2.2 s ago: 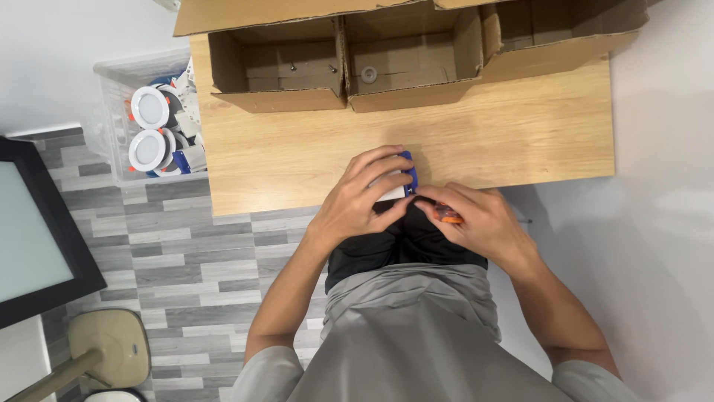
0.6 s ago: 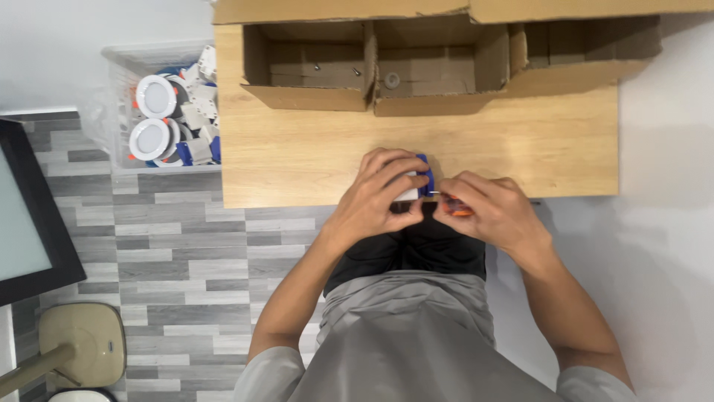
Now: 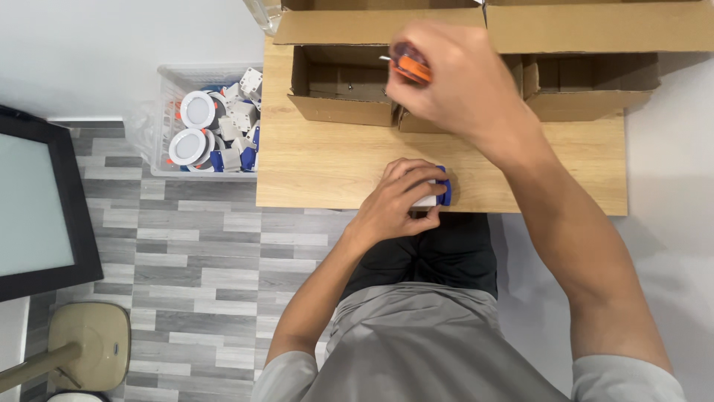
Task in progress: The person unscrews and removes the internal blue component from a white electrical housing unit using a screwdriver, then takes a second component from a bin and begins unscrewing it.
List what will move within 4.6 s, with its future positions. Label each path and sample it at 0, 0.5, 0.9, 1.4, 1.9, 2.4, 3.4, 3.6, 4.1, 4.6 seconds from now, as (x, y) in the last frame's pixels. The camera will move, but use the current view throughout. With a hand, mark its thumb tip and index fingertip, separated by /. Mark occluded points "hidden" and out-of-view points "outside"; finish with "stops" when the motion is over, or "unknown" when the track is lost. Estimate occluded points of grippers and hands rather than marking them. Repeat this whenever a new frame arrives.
white plastic housing box: (425, 193) (421, 186) (426, 186) (412, 183) (423, 165) (423, 165) (423, 165) (423, 165) (421, 176) (345, 153)
blue and black socket with flip lid: (444, 186) (442, 186) (444, 186) (452, 187) (467, 199) (494, 202) (528, 205) (530, 206) (525, 214) (479, 218)
orange-handled screwdriver: (415, 68) (478, 160) (470, 195) (488, 196) (506, 210) (534, 219) (556, 230) (559, 231) (553, 237) (517, 236)
small metal screw: (385, 58) (336, 69) stops
left hand: (437, 202)/(442, 191) (438, 205)/(444, 190) (435, 208)/(446, 180) (420, 201)/(428, 166) (454, 183)/(471, 175) (479, 184)/(493, 183) (560, 68)/(578, 60) (572, 70)/(571, 67) (449, 179)/(445, 164) (419, 210)/(412, 179)
right hand: (405, 68)/(402, 60) (441, 180)/(440, 152) (439, 216)/(444, 163) (450, 214)/(460, 168) (455, 224)/(475, 174) (475, 227)/(506, 165) (514, 222)/(551, 182) (516, 225)/(553, 185) (509, 237)/(551, 189) (466, 245)/(499, 192)

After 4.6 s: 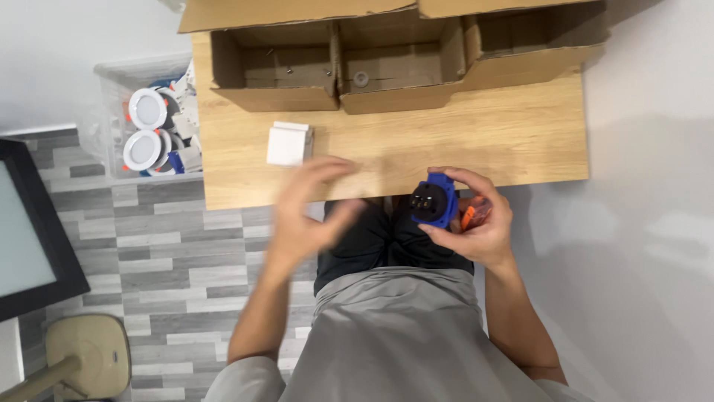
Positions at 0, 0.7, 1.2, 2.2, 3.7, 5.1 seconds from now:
blue and black socket with flip lid: (433, 202) (382, 173) (385, 179) (387, 178) (386, 189) (385, 187)
orange-handled screwdriver: (472, 217) (503, 231) (528, 206) (496, 171) (471, 228) (466, 228)
left hand: (365, 201)/(353, 170) (385, 197)/(383, 158) (385, 194)/(390, 161) (382, 198)/(394, 154) (387, 203)/(400, 169) (388, 198)/(400, 176)
right hand: (422, 231)/(450, 172) (541, 206)/(507, 201) (625, 180)/(611, 172) (545, 167)/(560, 162) (495, 249)/(500, 235) (488, 252)/(485, 229)

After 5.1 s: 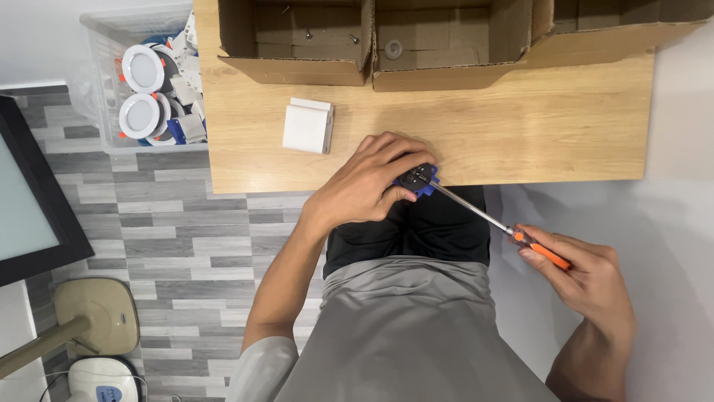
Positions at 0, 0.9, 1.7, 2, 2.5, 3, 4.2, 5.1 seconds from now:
blue and black socket with flip lid: (417, 179) (417, 179) (416, 178) (417, 185) (419, 192) (470, 209) outside outside
orange-handled screwdriver: (502, 227) (500, 228) (498, 230) (505, 239) (590, 209) (625, 225) outside hidden
left hand: (420, 192)/(435, 167) (419, 195)/(436, 163) (417, 195)/(434, 165) (420, 203)/(434, 171) (428, 217)/(427, 178) (439, 225)/(486, 141) unknown
right hand: (526, 254)/(524, 229) (524, 251)/(529, 229) (523, 256)/(522, 236) (530, 268)/(529, 245) (601, 250)/(601, 240) (586, 194)/(628, 186) outside unknown

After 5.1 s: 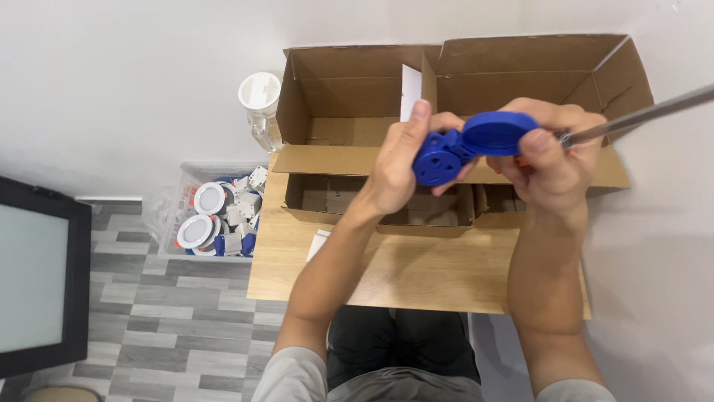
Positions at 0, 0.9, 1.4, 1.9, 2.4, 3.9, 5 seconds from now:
blue and black socket with flip lid: (448, 153) (448, 167) (427, 152) (446, 153) (445, 157) (434, 142) (443, 136)
orange-handled screwdriver: (597, 132) (464, 258) (497, 244) (576, 177) (551, 190) (580, 157) (573, 155)
left hand: (421, 107)/(478, 153) (419, 146)/(468, 128) (436, 172)/(455, 101) (461, 171)/(456, 113) (433, 173)/(452, 108) (439, 162)/(446, 125) (429, 155)/(450, 111)
right hand: (533, 135)/(488, 134) (443, 182)/(460, 156) (454, 189)/(484, 135) (478, 158)/(476, 113) (478, 161)/(473, 137) (481, 146)/(481, 108) (467, 143)/(482, 113)

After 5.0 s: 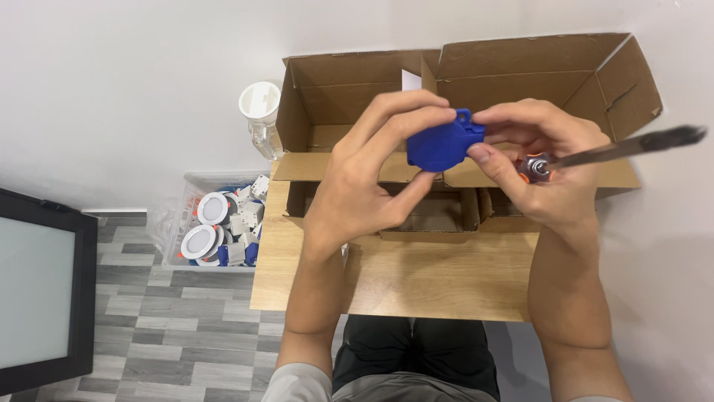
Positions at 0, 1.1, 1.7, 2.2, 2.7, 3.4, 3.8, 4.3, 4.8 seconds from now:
white plastic housing box: (345, 255) (345, 255) (345, 255) (327, 254) (336, 267) (438, 176) (462, 146) (446, 147) (464, 167)
blue and black socket with flip lid: (444, 142) (372, 120) (277, 91) (333, 135) (353, 137) stops
orange-handled screwdriver: (580, 157) (568, 175) (374, 300) (328, 308) (334, 297) (449, 229) (454, 216) (538, 206) (602, 154)
left hand: (431, 161)/(450, 115) (405, 140)/(361, 88) (315, 108)/(281, 57) (314, 134)/(316, 127) (305, 107)/(297, 107) (428, 185)/(437, 122) (442, 183)/(431, 91) (423, 172)/(428, 113) (452, 184)/(448, 114)
right hand: (470, 149)/(483, 117) (463, 155)/(469, 126) (391, 279)/(360, 269) (357, 287)/(323, 263) (357, 283)/(332, 259) (450, 210)/(464, 146) (441, 199)/(477, 140) (470, 173)/(491, 123) (498, 159)/(473, 115)

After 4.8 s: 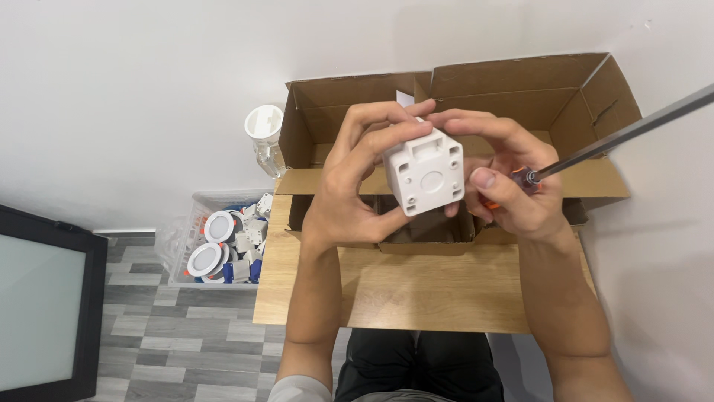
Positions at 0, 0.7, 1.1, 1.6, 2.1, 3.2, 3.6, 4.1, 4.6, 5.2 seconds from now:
orange-handled screwdriver: (569, 162) (563, 156) (553, 145) (546, 143) (543, 138) (537, 135) (534, 135) (533, 134) (496, 163) (497, 142)
left hand: (435, 193)/(425, 129) (439, 195)/(435, 140) (437, 191)/(437, 145) (436, 193)/(434, 145) (436, 189)/(436, 144) (435, 186)/(436, 142) (431, 184)/(434, 142) (428, 181)/(435, 142) (431, 175)/(435, 128) (419, 170)/(436, 125)
right hand: (477, 170)/(454, 130) (470, 170)/(455, 144) (465, 173)/(456, 152) (461, 172)/(453, 152) (459, 170)/(453, 151) (456, 173)/(451, 152) (455, 169)/(449, 152) (454, 170)/(450, 153) (420, 198)/(448, 137) (421, 192)/(446, 138)

